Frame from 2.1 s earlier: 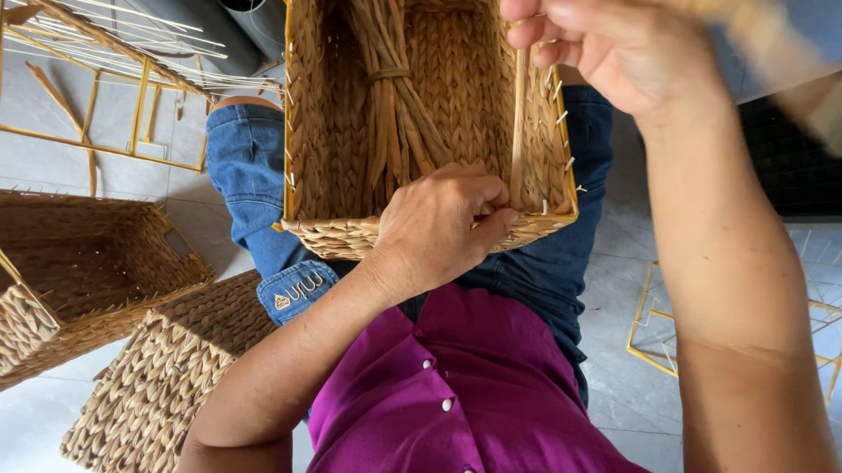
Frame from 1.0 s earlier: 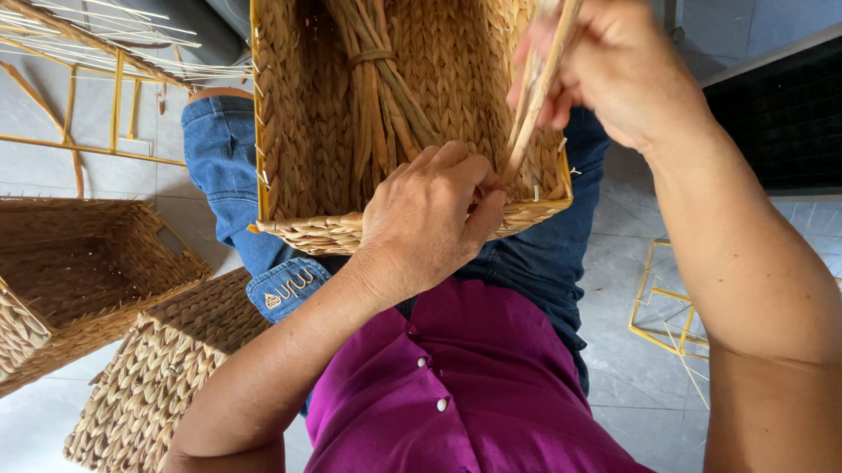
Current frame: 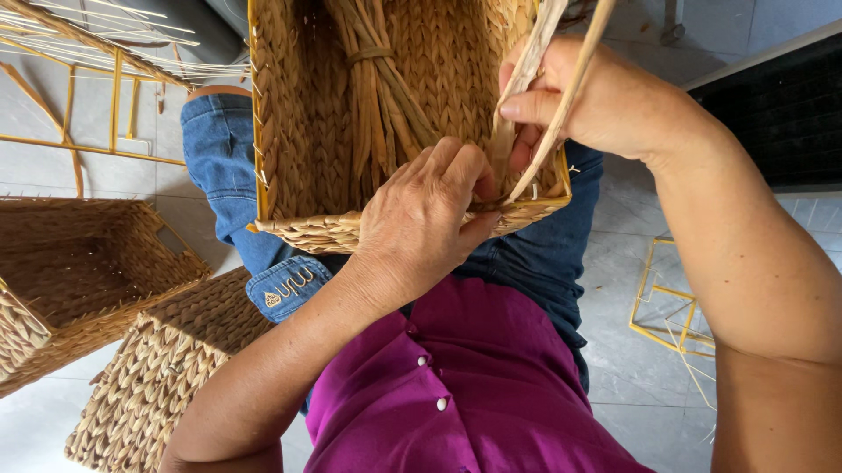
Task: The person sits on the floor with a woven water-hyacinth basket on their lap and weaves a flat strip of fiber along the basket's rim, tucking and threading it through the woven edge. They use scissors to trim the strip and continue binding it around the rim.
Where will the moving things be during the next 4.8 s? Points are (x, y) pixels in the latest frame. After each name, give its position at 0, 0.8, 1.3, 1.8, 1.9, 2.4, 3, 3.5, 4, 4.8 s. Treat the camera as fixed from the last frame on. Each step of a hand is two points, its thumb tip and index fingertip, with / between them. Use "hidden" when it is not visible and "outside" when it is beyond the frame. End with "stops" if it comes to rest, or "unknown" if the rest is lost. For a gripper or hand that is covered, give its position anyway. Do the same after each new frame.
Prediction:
flat strip of water-hyacinth fiber: (574, 81) (564, 76) (525, 76) (482, 101) (475, 107) (552, 350) (628, 292) (631, 171) (635, 43) (579, 66)
left hand: (492, 218)/(473, 187) (506, 216)/(486, 191) (498, 202)/(484, 193) (498, 196)/(483, 189) (497, 194)/(482, 188) (498, 193)/(485, 190) (494, 214)/(505, 199) (504, 186)/(497, 190) (515, 190)/(505, 187) (520, 211)/(506, 196)
right hand: (506, 115)/(506, 108) (488, 125)/(488, 127) (495, 157)/(477, 142) (514, 215)/(515, 210) (515, 225)/(520, 220) (523, 300)/(518, 274) (694, 299)/(646, 292) unknown

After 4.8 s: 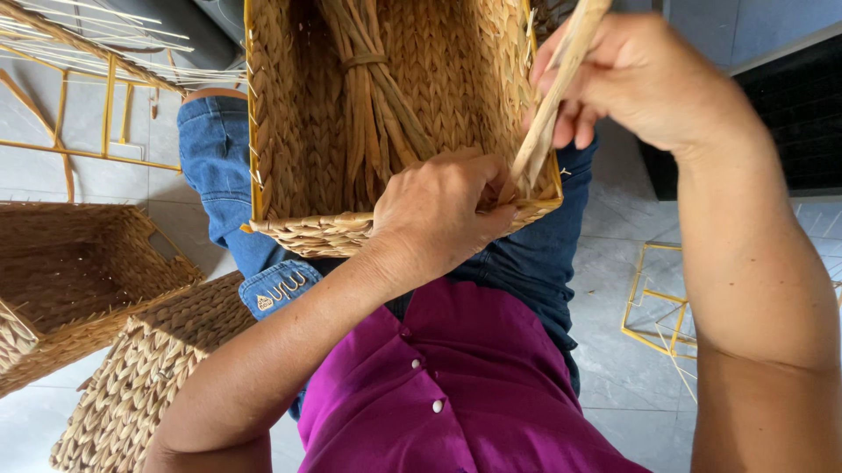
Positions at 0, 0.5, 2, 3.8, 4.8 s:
flat strip of water-hyacinth fiber: (566, 72) (560, 79) (623, 361) hidden (510, 87)
left hand: (511, 213)/(496, 198) (503, 217)/(488, 202) (500, 190)/(481, 191) (507, 216)/(497, 204) (497, 220)/(486, 194)
right hand: (547, 77)/(536, 80) (523, 104)/(521, 109) (639, 403)/(657, 407) unknown

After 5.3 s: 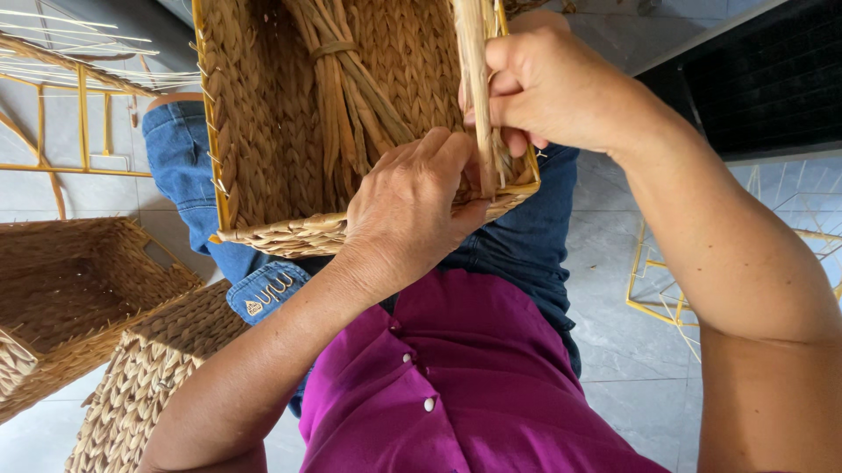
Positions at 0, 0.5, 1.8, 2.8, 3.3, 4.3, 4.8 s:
flat strip of water-hyacinth fiber: (475, 66) (485, 71) (568, 348) (471, 38) (498, 46) (542, 58) (556, 61)
left hand: (478, 204)/(464, 179) (484, 189)/(470, 185) (487, 177)/(463, 177) (501, 178)/(489, 181) (511, 199)/(498, 184) (503, 202)/(488, 183) (508, 198)/(491, 190)
right hand: (483, 111)/(469, 110) (519, 188)/(522, 160) (528, 252)/(513, 239) outside unknown

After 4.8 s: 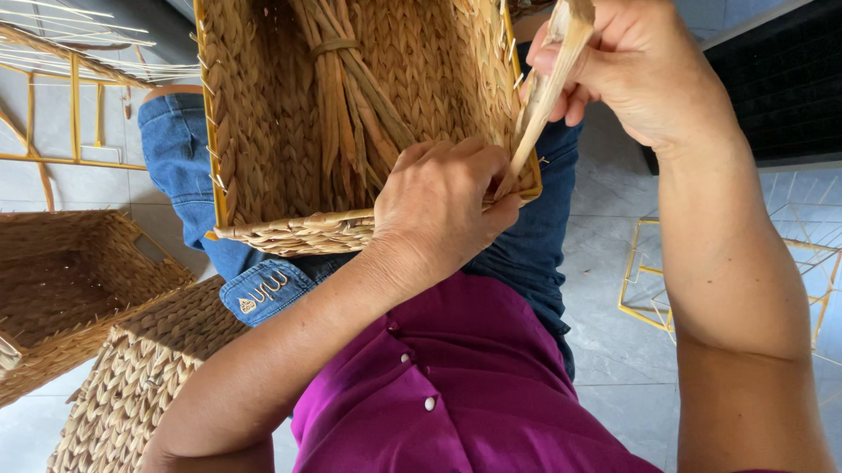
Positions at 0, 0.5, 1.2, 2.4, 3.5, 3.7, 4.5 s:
flat strip of water-hyacinth fiber: (559, 66) (550, 65) (534, 79) (644, 238) (583, 74) (570, 40) (548, 78)
left hand: (508, 201)/(491, 193) (498, 205)/(487, 180) (496, 197)/(484, 188) (495, 181)/(478, 172) (505, 202)/(490, 189) (512, 203)/(495, 183) (503, 198)/(492, 189)
right hand: (537, 52)/(534, 62) (519, 70)/(528, 85) (526, 117)/(511, 96) (607, 235)/(589, 227) unknown

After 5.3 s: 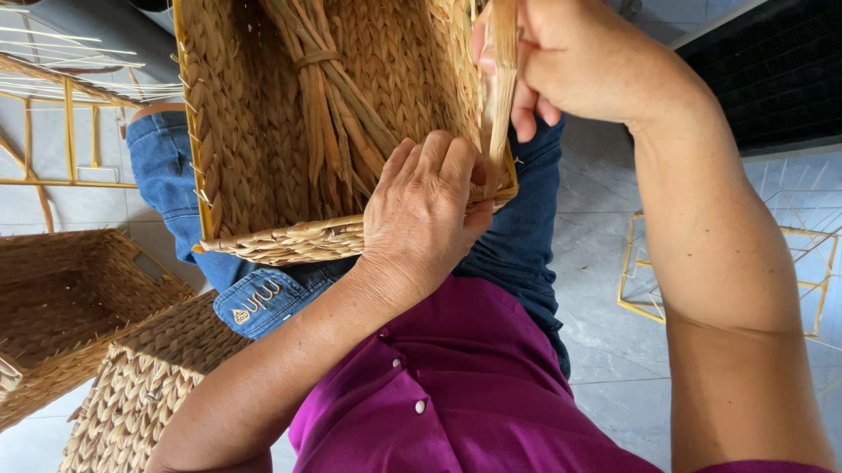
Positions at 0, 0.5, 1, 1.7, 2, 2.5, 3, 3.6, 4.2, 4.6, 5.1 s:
flat strip of water-hyacinth fiber: (501, 66) (491, 78) (499, 88) (561, 320) (650, 229) (594, 69) (598, 55) (545, 85) (524, 87) (541, 86) (536, 88)
left hand: (481, 205)/(471, 176) (478, 203)/(468, 167) (492, 179)/(474, 179) (498, 176)/(470, 178) (489, 193)/(488, 182) (485, 216)/(487, 194) (498, 202)/(498, 194) (488, 202)/(475, 169) (485, 204)/(483, 164) (494, 205)/(485, 191) (484, 200)/(481, 174)
right hand: (495, 62)/(480, 62) (476, 96)/(472, 102) (508, 219)/(509, 204) (541, 250)/(534, 235) (649, 232)/(618, 224) (627, 31)/(611, 40) outside (518, 41)/(509, 71) (485, 57)/(486, 81) (502, 125)/(494, 115) (488, 118)/(490, 109)

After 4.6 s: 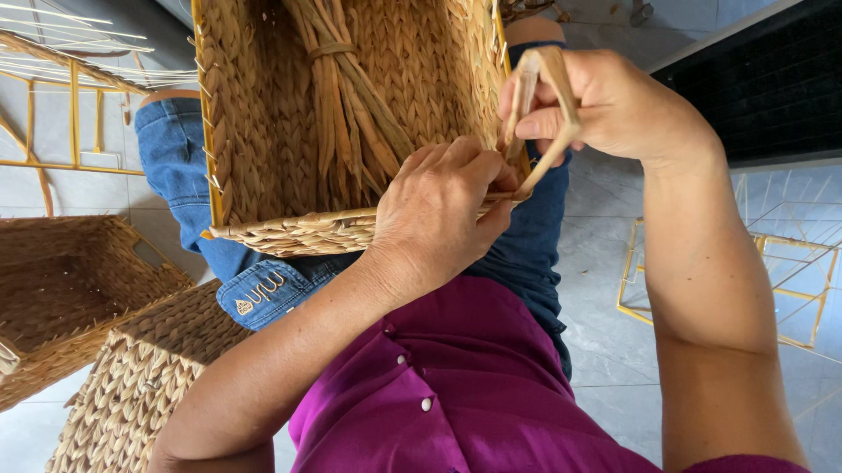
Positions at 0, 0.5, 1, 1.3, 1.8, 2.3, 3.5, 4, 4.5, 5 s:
woven water-hyacinth basket with yellow wire rim: (359, 112) (359, 112) (357, 112) (362, 110) (362, 108) (360, 117) (368, 65) (350, 84) (316, 75) (334, 59)
flat strip of water-hyacinth fiber: (559, 85) (553, 87) (529, 95) (521, 93) (621, 266) (675, 217) outside (355, 106) outside outside
left hand: (506, 203)/(498, 189) (496, 198)/(496, 172) (521, 186)/(504, 185) (515, 178)/(492, 176) (517, 182)/(487, 187) (502, 213)/(510, 182) (129, 37)/(156, 71) (224, 180)/(212, 151) (253, 190)/(227, 161) (261, 180)/(221, 163)
right hand: (518, 124)/(509, 113) (503, 116)/(506, 107) (569, 159)/(578, 136) (506, 210)/(522, 205) (555, 260)/(576, 219) (693, 225)/(641, 252) outside/(366, 18) (358, 98)/(355, 93) outside outside

